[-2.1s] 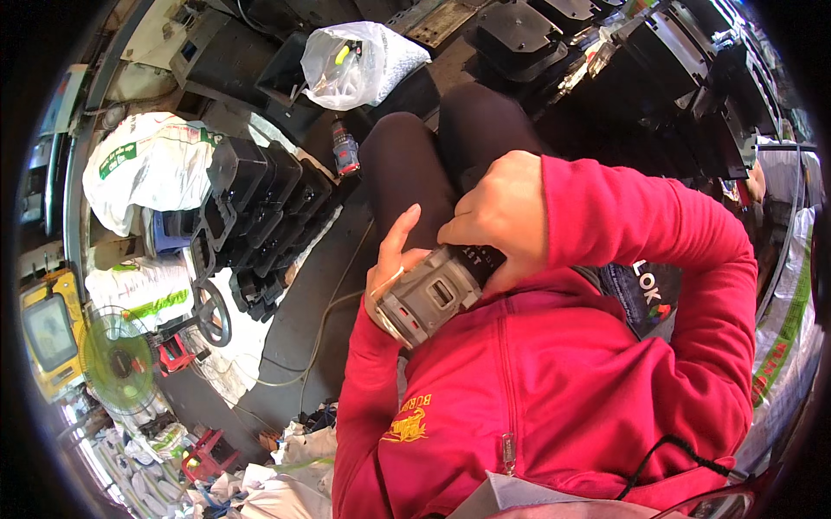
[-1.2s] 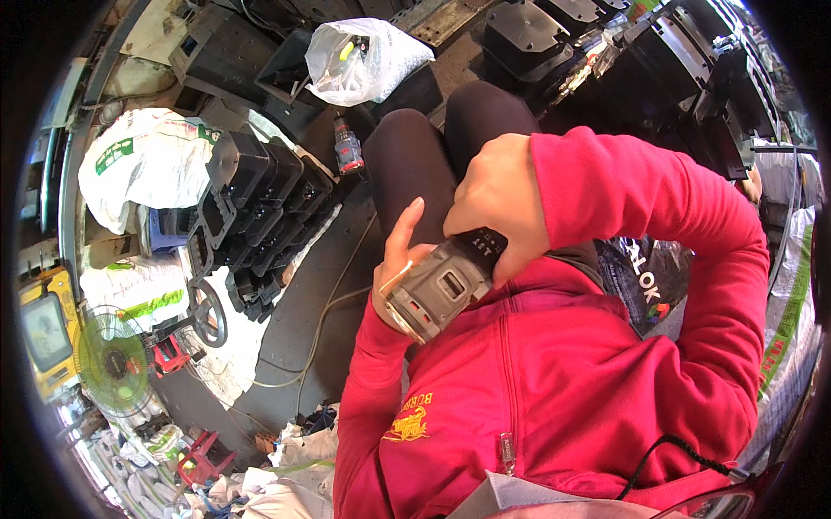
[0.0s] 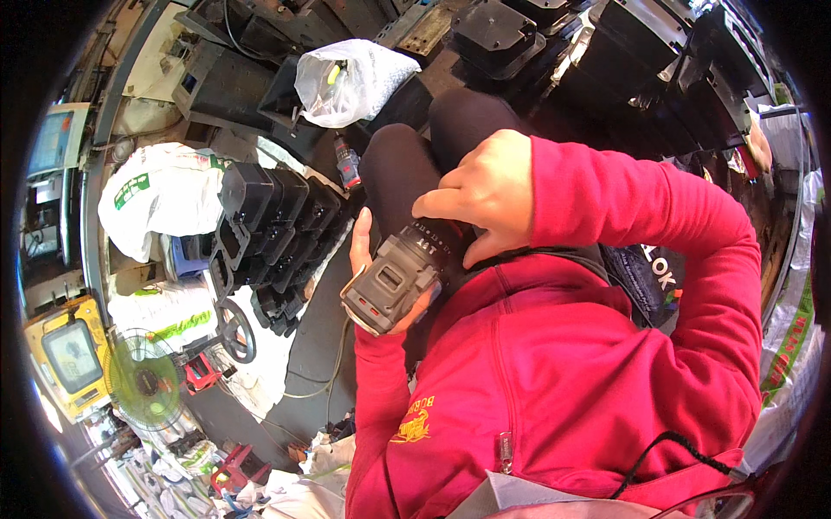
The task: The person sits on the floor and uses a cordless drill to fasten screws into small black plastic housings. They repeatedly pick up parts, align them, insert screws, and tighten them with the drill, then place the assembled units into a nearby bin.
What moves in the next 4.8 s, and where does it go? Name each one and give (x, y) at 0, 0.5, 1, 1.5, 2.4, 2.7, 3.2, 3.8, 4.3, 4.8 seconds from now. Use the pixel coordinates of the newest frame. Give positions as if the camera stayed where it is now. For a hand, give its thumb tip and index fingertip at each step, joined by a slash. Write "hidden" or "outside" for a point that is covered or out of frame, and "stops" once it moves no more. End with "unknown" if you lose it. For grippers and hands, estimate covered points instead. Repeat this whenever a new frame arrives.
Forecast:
grey cordless drill with red ring: (397, 272) (430, 282) (393, 268) (380, 299) (377, 294) (377, 286) (377, 284) (378, 287) (377, 299) (373, 299)
black plastic housing: (501, 219) (501, 219) (501, 219) (501, 219) (501, 219) (501, 219) (501, 219) (501, 219) (501, 219) (486, 194)
small silver screw: hidden hidden hidden hidden (487, 194) (485, 186) (485, 186) (484, 196) (474, 212) (473, 204)
left hand: (439, 274)/(358, 214) (454, 289)/(388, 217) (436, 270)/(353, 210) (416, 312)/(369, 256) (412, 316)/(375, 259) (408, 310)/(373, 251) (405, 309)/(370, 249) (410, 312)/(370, 248) (410, 323)/(368, 258) (407, 324)/(363, 261)
right hand: (476, 255)/(448, 214) (486, 261)/(464, 221) (446, 250)/(432, 216) (514, 110)/(462, 140) (503, 178)/(480, 174) (501, 171)/(484, 161) (504, 172)/(488, 160) (496, 179)/(480, 171) (541, 177)/(540, 186) (530, 202)/(529, 196)

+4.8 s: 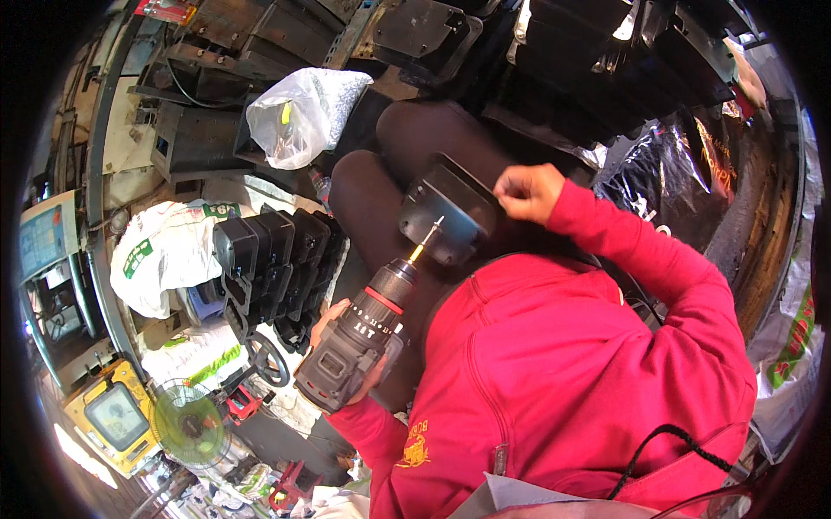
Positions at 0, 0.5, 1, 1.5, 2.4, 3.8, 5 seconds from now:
grey cordless drill with red ring: (356, 340) (355, 342) (364, 321) (357, 301) (361, 304) (376, 311) (359, 317)
black plastic housing: (449, 211) (477, 222) (461, 219) (457, 215) (458, 216) (467, 237) (467, 237)
small silver screw: (435, 227) (439, 228) (444, 216) (425, 206) hidden hidden hidden
small silver screw: hidden hidden hidden hidden hidden (468, 201) (444, 203)
left hand: (392, 355)/(339, 308) (387, 356)/(341, 307) (398, 341)/(354, 289) (385, 324)/(346, 269) (390, 330)/(357, 274) (410, 339)/(362, 272) (393, 343)/(353, 286)
right hand: (500, 206)/(500, 198) (500, 187)/(490, 183) (464, 184)/(464, 191) (453, 182)/(449, 180) (448, 190)/(454, 195) (483, 123)/(436, 169) (457, 185)/(440, 169)

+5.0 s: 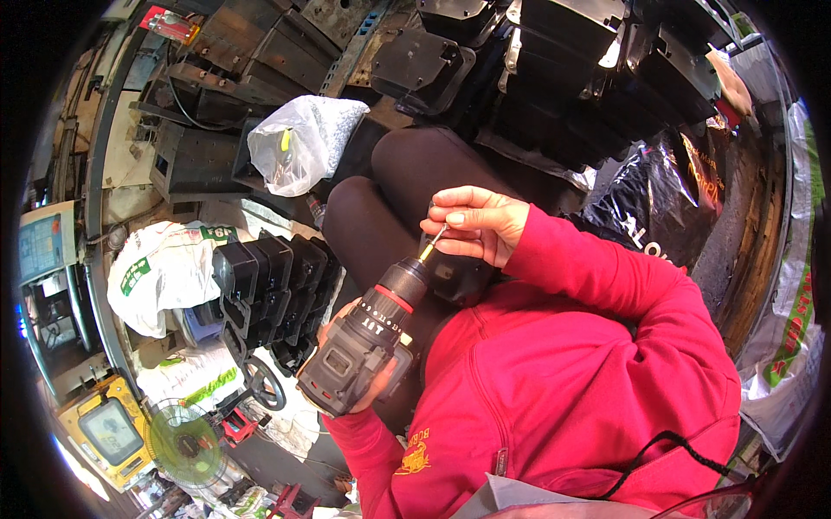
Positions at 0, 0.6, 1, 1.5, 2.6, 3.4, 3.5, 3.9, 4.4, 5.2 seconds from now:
grey cordless drill with red ring: (360, 341) (374, 354) (362, 342) (375, 339) (379, 332) (379, 350) (385, 354) (393, 361) (351, 356) (412, 323)
black plastic housing: (460, 266) (460, 266) (459, 250) (458, 251) (456, 251) (454, 243) (453, 241) (452, 235) (452, 235) (367, 294)
left hand: (392, 366)/(353, 311) (401, 364)/(354, 313) (393, 364)/(355, 307) (401, 351)/(369, 296) (402, 353)/(376, 298) (412, 354)/(362, 312) (413, 352)/(362, 315) (424, 357)/(363, 319) (375, 366)/(332, 339) (385, 357)/(356, 309)
right hand: (452, 215)/(436, 200) (453, 221)/(431, 203) (462, 257)/(454, 189) (454, 263)/(445, 208) (450, 262)/(450, 216) (434, 333)/(381, 310) (429, 330)/(384, 316) (433, 339)/(389, 326) (453, 262)/(430, 177) (401, 254)/(367, 200)

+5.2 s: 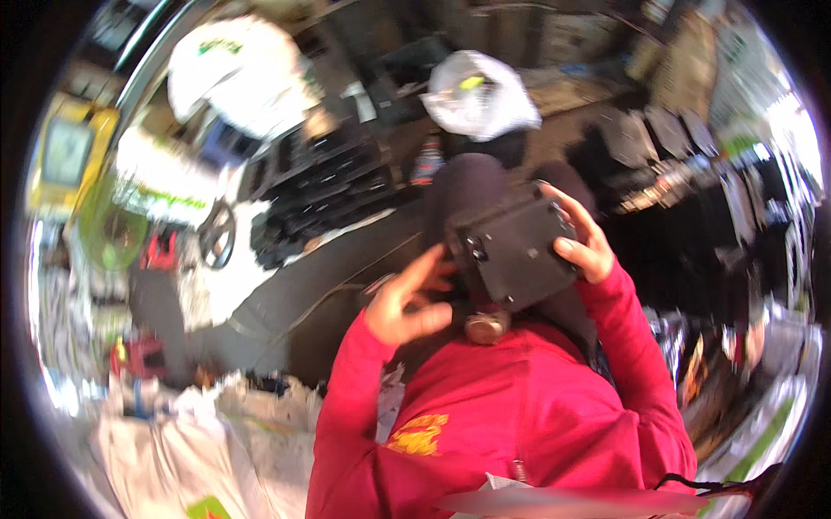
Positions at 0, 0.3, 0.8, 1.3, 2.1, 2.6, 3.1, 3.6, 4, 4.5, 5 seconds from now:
black plastic housing: (515, 250) (413, 259) (248, 183) (287, 148) (334, 125) (341, 123) stops
black plastic housing: hidden hidden hidden hidden (736, 212) (735, 205) (582, 230) (559, 232) (553, 231) (553, 234) (549, 248)
small silver screw: hidden hidden hidden hidden hidden hidden hidden hidden hidden (466, 90) (574, 215)
left hand: (445, 311)/(444, 253) (399, 287)/(386, 229) (228, 199)/(233, 198) (269, 149)/(277, 161) (296, 138)/(272, 129) (448, 140)/(427, 99) (546, 185)/(560, 193) (465, 106)/(468, 103) (479, 121)/(475, 120) (473, 95)/(472, 89) (569, 210)/(572, 209)
right hand: (561, 247)/(543, 190) (455, 261)/(436, 191) (473, 217)/(465, 189) (578, 228)/(571, 206) (719, 224)/(753, 198) (723, 237)/(758, 185) (602, 273)/(641, 187) (577, 237)/(577, 212) (573, 233)/(574, 210) (569, 235)/(567, 209) (564, 241)/(562, 212)

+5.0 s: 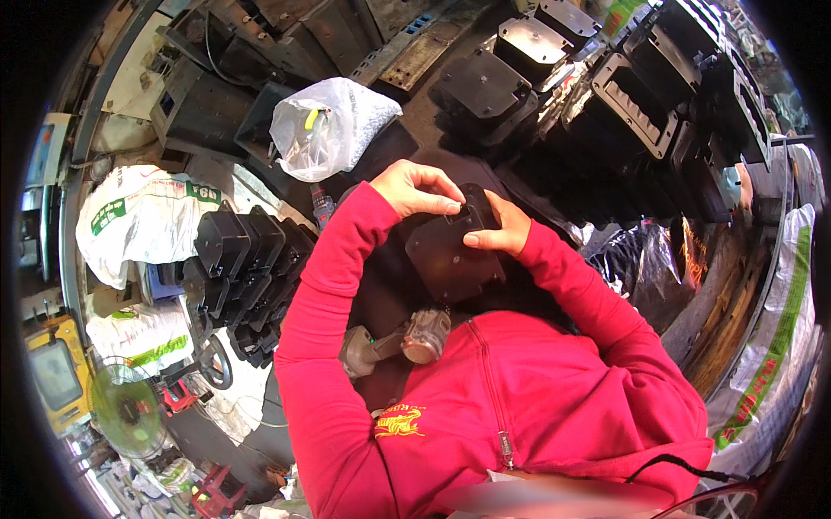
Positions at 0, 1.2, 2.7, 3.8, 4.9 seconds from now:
grey cordless drill with red ring: (396, 344) (396, 344) (398, 358) (426, 362) (430, 336)
black plastic housing: (457, 252) (467, 250) (478, 279) (477, 287) (470, 279)
small silver screw: (462, 208) (480, 221) (480, 264) hidden hidden
left hand: (453, 208)/(458, 202) (422, 247)/(426, 211) (416, 380)/(392, 313) (427, 380)/(435, 306) (436, 362)/(444, 273)
right hand: (465, 242)/(456, 201) (484, 253)/(474, 208) (486, 290)/(483, 238) (481, 302)/(482, 249) (472, 298)/(476, 247)

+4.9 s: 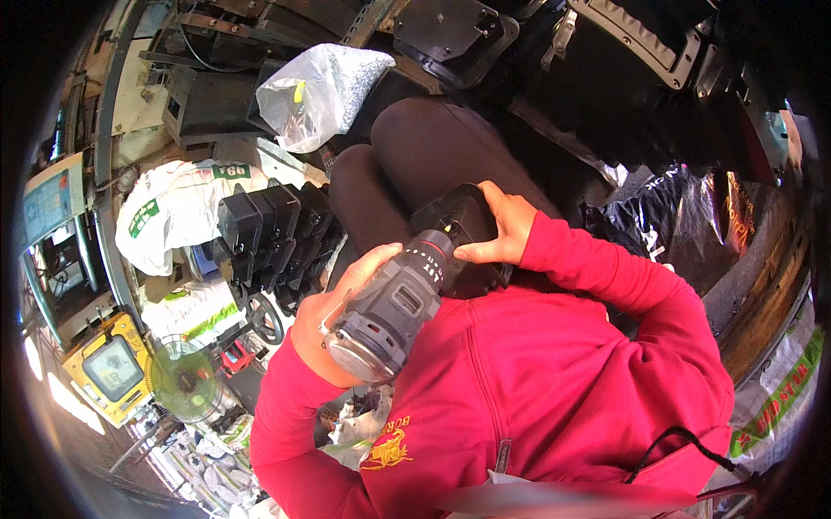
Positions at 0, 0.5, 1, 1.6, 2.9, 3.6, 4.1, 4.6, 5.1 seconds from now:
grey cordless drill with red ring: (396, 305) (351, 308) (376, 319) (385, 348) (337, 297) (386, 341) (353, 326) (335, 305) (427, 297)
black plastic housing: (461, 236) (469, 234) (446, 279) (446, 279) (468, 236) (438, 227) (438, 227) (470, 231) (491, 202)
left hand: (400, 332)/(393, 246) (384, 338)/(343, 269) (398, 342)/(365, 285) (414, 359)/(374, 301) (354, 313)/(319, 288) (397, 344)/(368, 296) (390, 328)/(334, 299) (363, 318)/(319, 288) (425, 313)/(417, 271)
right hand: (460, 257)/(471, 199) (474, 248)/(482, 161) (454, 314)/(412, 249) (436, 325)/(385, 302) (474, 246)/(478, 157) (433, 332)/(389, 296) (383, 304)/(340, 288) (468, 246)/(478, 150) (506, 198)/(511, 148)

